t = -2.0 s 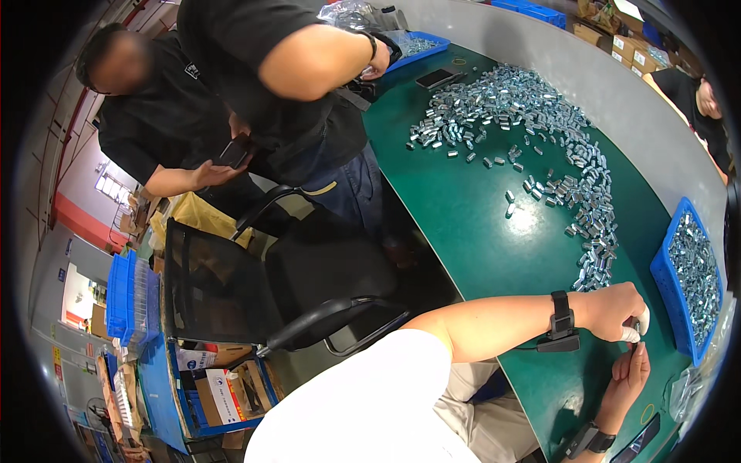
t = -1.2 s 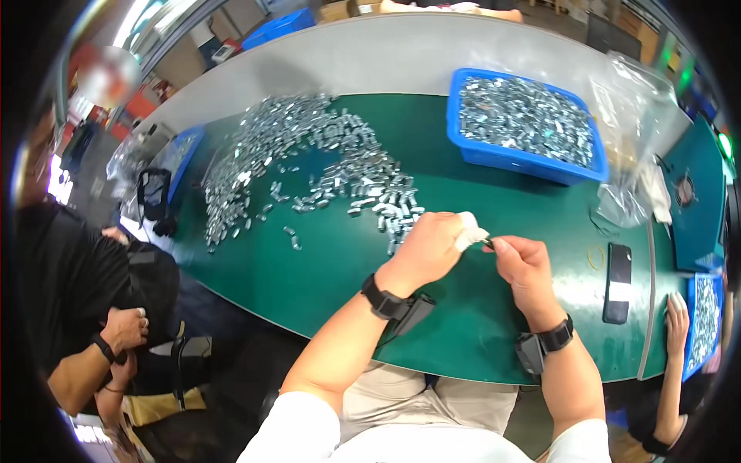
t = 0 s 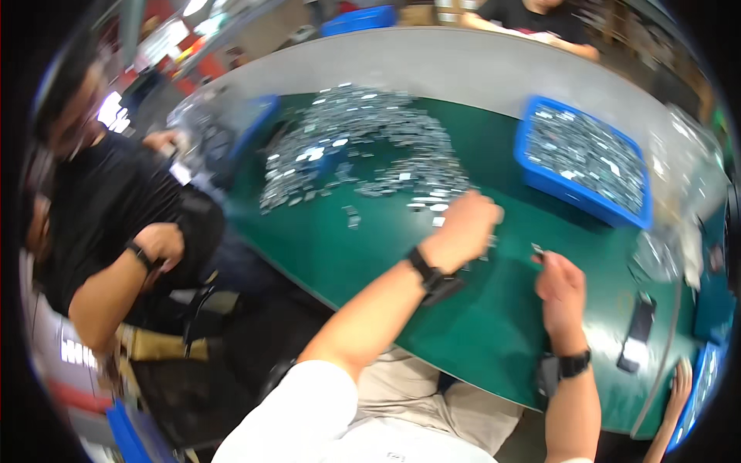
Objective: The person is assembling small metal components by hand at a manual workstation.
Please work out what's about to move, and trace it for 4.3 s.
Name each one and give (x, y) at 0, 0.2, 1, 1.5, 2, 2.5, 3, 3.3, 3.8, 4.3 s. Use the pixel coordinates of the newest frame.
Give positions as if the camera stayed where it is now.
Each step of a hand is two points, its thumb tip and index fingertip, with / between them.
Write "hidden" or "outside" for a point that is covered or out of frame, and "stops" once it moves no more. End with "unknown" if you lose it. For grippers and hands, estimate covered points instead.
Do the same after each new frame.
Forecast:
small black-handled thread gauge: (538, 251) (556, 254) (550, 258) (550, 260) (552, 259) (551, 260) (552, 264) (552, 264) (554, 261) (556, 269)
left hand: (481, 229)/(491, 220) (528, 231)/(530, 222) (537, 252)/(539, 251) (537, 253)/(537, 250) (539, 254)/(537, 249) (538, 256)/(537, 253) (538, 261)/(536, 259) (539, 257)/(538, 256) (540, 254)/(539, 255) (544, 260)/(543, 261)
right hand: (551, 257)/(536, 259) (566, 257)/(551, 258) (556, 260)/(548, 258) (559, 258)/(547, 262) (560, 257)/(547, 258) (559, 257)/(548, 261) (559, 260)/(546, 269) (560, 260)/(546, 268) (564, 260)/(549, 263) (564, 263)/(550, 271)

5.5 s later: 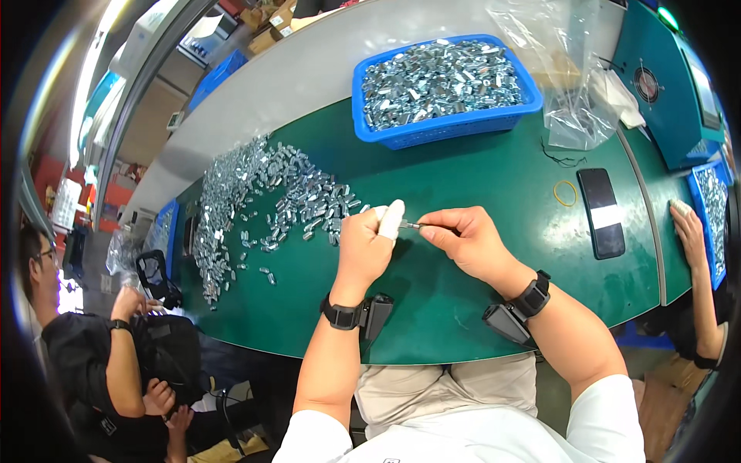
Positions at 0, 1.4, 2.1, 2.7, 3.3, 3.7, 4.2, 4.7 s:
small black-handled thread gauge: (419, 226) (424, 220) (426, 220) (424, 226) (423, 223) (424, 212) (422, 213) (439, 210)
left hand: (400, 210)/(398, 229) (402, 217)/(407, 209) (409, 218)/(411, 204) (405, 225)/(408, 222) (405, 210)/(403, 215) (365, 114)/(375, 108) (385, 225)/(387, 209) (419, 202)/(421, 202)
right hand: (426, 228)/(418, 227) (432, 223)/(425, 221) (433, 219)/(429, 231) (433, 223)/(426, 234) (431, 222)/(425, 230) (435, 215)/(427, 223) (435, 211)/(426, 222) (449, 208)/(442, 213)

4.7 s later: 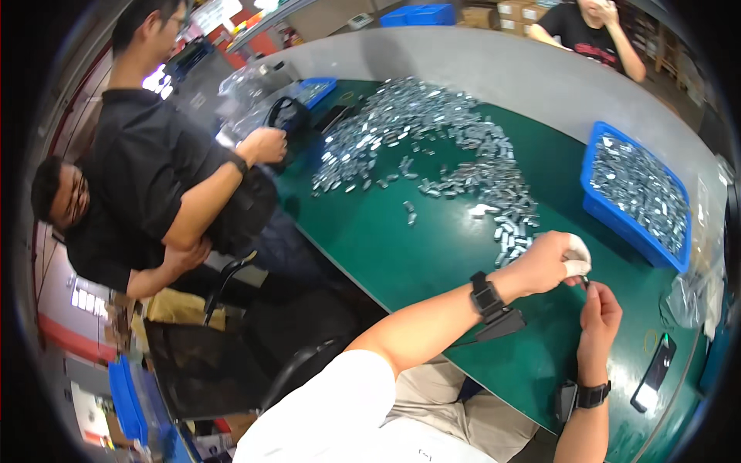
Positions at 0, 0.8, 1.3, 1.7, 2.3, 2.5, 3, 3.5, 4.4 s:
small black-handled thread gauge: (586, 282) (598, 285) (600, 288) (599, 288) (602, 291) (585, 282) (585, 285) (588, 278) (599, 279)
silver coupling nut: (580, 272) (589, 277) (592, 275) (589, 274) (583, 273) (581, 273) (579, 276) (613, 196) hidden
left hand: (587, 267)/(587, 268) (591, 272)/(588, 272) (594, 274)/(594, 269) (595, 278)/(594, 275) (595, 278)/(595, 279) (585, 265)/(590, 265) (580, 269)/(580, 271) (607, 193)/(613, 192) (553, 238)/(558, 233)
right hand: (594, 288)/(585, 286) (605, 287)/(596, 284) (611, 288)/(597, 286) (608, 286)/(594, 285) (612, 292)/(598, 289) (599, 288)/(584, 289) (594, 289)/(578, 290) (598, 285)/(582, 286) (603, 285)/(590, 285)

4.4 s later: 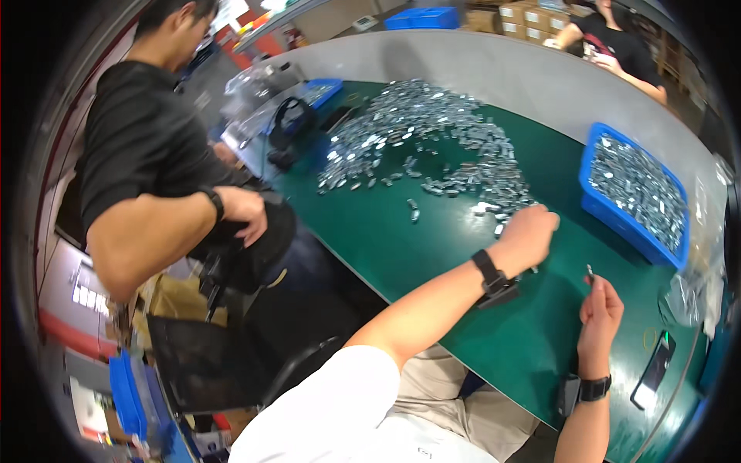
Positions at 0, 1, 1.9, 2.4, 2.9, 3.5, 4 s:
small black-handled thread gauge: (591, 273) (586, 280) (584, 284) (577, 280) (572, 279) (577, 271) (575, 273)
silver coupling nut: hidden (580, 268) (578, 272) (570, 265) (567, 271) (580, 203) hidden
left hand: (544, 235)/(549, 230) (578, 270)/(580, 266) (575, 275)/(579, 270) (572, 271)/(575, 265) (566, 264)/(562, 267) (580, 202)/(583, 194) (538, 264)/(546, 257)
right hand: (595, 279)/(582, 279) (595, 281)/(584, 280) (595, 282)/(580, 287) (585, 283)/(571, 290) (582, 283)/(568, 286) (585, 278)/(572, 279) (584, 278)/(571, 278)

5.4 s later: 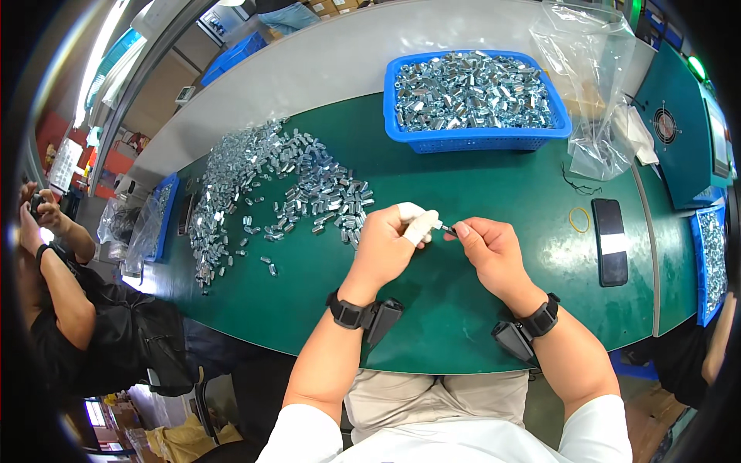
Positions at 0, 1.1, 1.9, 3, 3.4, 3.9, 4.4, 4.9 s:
small black-handled thread gauge: (450, 229) (464, 225) (468, 223) (466, 223) (464, 224) (461, 227) (453, 222) (449, 223)
silver coupling nut: (439, 225) (445, 223) (450, 220) (448, 220) (449, 221) (445, 224) (420, 212) hidden
left hand: (427, 223)/(432, 217) (445, 216)/(435, 226) (447, 216)/(435, 225) (446, 221)/(443, 217) (447, 220)/(442, 215) (442, 221)/(443, 215) (422, 194)/(425, 193) (399, 184)/(396, 181)
right hand: (460, 226)/(447, 238) (474, 218)/(464, 234) (474, 213)/(465, 231) (474, 214)/(464, 234) (472, 214)/(462, 234) (471, 216)/(462, 236) (466, 218)/(454, 234) (462, 220)/(449, 235)

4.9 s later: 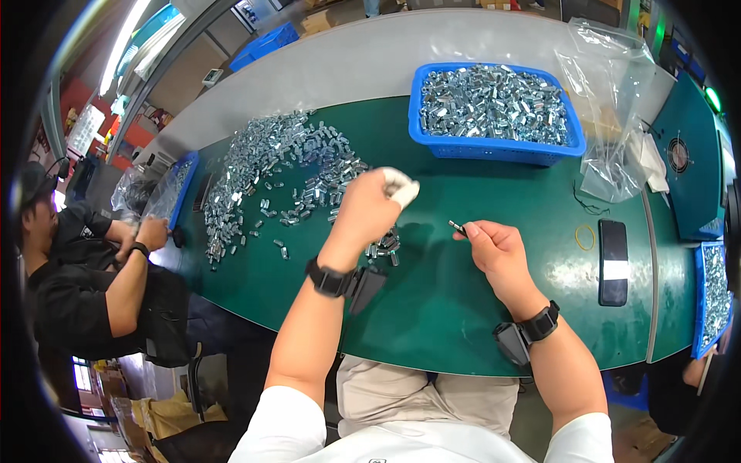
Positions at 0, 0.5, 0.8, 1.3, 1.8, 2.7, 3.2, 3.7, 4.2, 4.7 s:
small black-handled thread gauge: (459, 228) (472, 227) (469, 225) (474, 229) (470, 237) (471, 240) (457, 238) (465, 233) (473, 228) (460, 228)
silver coupling nut: hidden hidden hidden (462, 221) (455, 231) (458, 234) (448, 232) (447, 226) hidden hidden
left hand: (415, 185)/(412, 183) (404, 219)/(402, 213) (400, 216)/(400, 210) (456, 219)/(459, 214) (455, 229)/(454, 228) (454, 235)/(454, 235) (442, 226)/(438, 237) (449, 222)/(452, 217) (442, 207)/(441, 211) (422, 133)/(427, 126)

